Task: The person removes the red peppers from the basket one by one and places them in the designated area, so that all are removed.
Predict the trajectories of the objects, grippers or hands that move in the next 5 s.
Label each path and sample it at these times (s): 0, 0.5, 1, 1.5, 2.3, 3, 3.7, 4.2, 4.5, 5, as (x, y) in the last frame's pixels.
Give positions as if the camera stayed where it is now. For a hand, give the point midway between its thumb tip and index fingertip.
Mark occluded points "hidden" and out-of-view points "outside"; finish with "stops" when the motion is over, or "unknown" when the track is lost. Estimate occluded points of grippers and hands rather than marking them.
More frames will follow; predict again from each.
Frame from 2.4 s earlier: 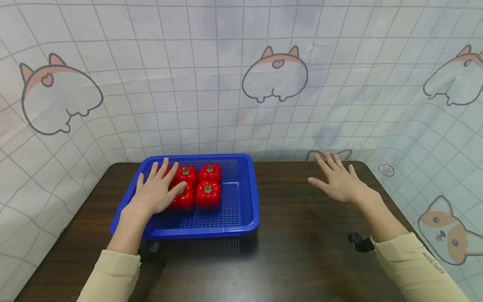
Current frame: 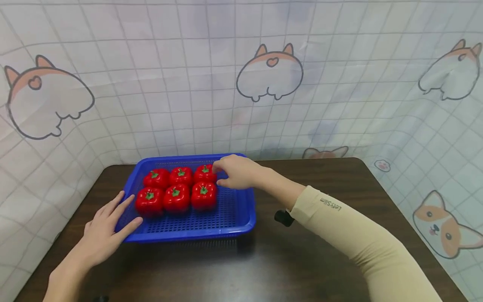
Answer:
red bell pepper: (204, 196) (204, 196) (204, 196) (203, 199) (203, 197) (214, 188) (236, 174) (258, 165) (268, 165) (274, 174)
right hand: (217, 178) (203, 184) (201, 193) (199, 197) (198, 196) (210, 185) (232, 173) (252, 162) (262, 164) (269, 171)

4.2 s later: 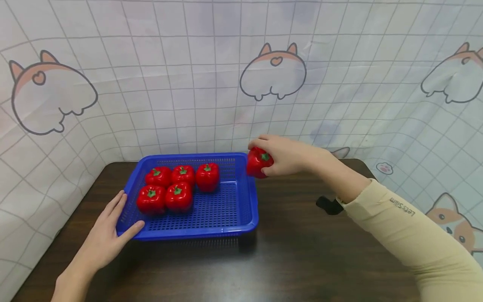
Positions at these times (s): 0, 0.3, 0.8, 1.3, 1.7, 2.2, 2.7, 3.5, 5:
red bell pepper: (260, 163) (270, 163) (276, 173) (276, 180) (273, 180) stops
right hand: (254, 160) (264, 162) (270, 170) (270, 175) (267, 175) (264, 173) (263, 163) (227, 157) (204, 179)

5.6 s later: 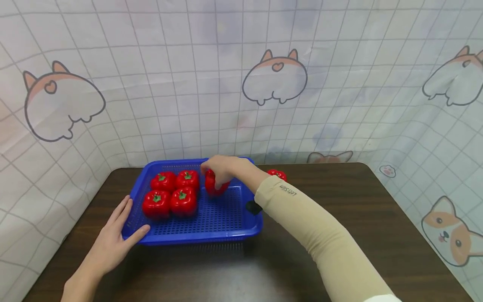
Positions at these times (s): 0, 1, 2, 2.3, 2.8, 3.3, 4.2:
red bell pepper: (216, 182) (243, 162) (299, 158) (303, 167) (302, 177) (298, 182) (298, 182)
right hand: (212, 180) (240, 163) (295, 157) (298, 165) (295, 174) (291, 179) (288, 174)

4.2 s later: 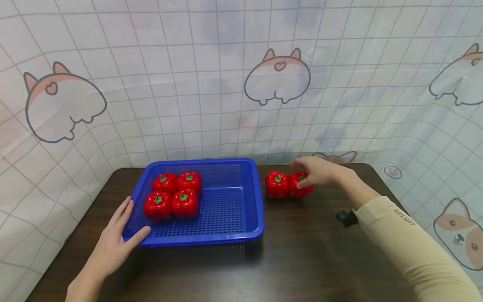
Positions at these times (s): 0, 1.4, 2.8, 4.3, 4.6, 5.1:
red bell pepper: (185, 203) (185, 203) (189, 210) (264, 182) (284, 178) (313, 169)
right hand: (290, 176) (189, 195) (188, 210) (259, 181) (279, 178) (307, 169)

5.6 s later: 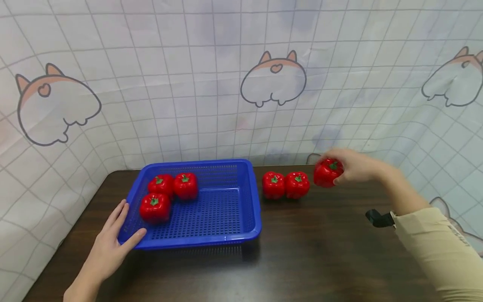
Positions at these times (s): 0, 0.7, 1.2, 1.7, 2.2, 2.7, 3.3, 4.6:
red bell pepper: (328, 172) (324, 181) (319, 184) stops
right hand: (322, 172) (318, 181) (313, 182) (314, 181) (313, 173) (296, 164) (265, 159) (204, 170)

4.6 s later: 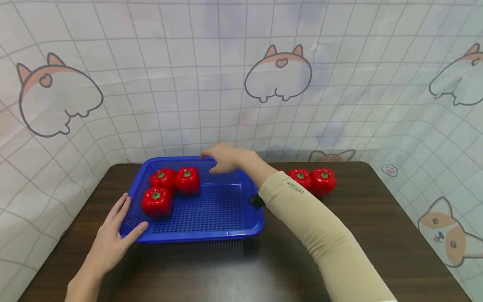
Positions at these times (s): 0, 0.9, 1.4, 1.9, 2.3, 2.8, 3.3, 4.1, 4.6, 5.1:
red bell pepper: (187, 180) (186, 182) (189, 186) (196, 183) (210, 177) (226, 174) (247, 174) (281, 177) (286, 195) (282, 203)
right hand: (207, 166) (187, 179) (186, 185) (193, 182) (208, 178) (223, 175) (241, 174) (274, 175) (280, 194) (277, 201)

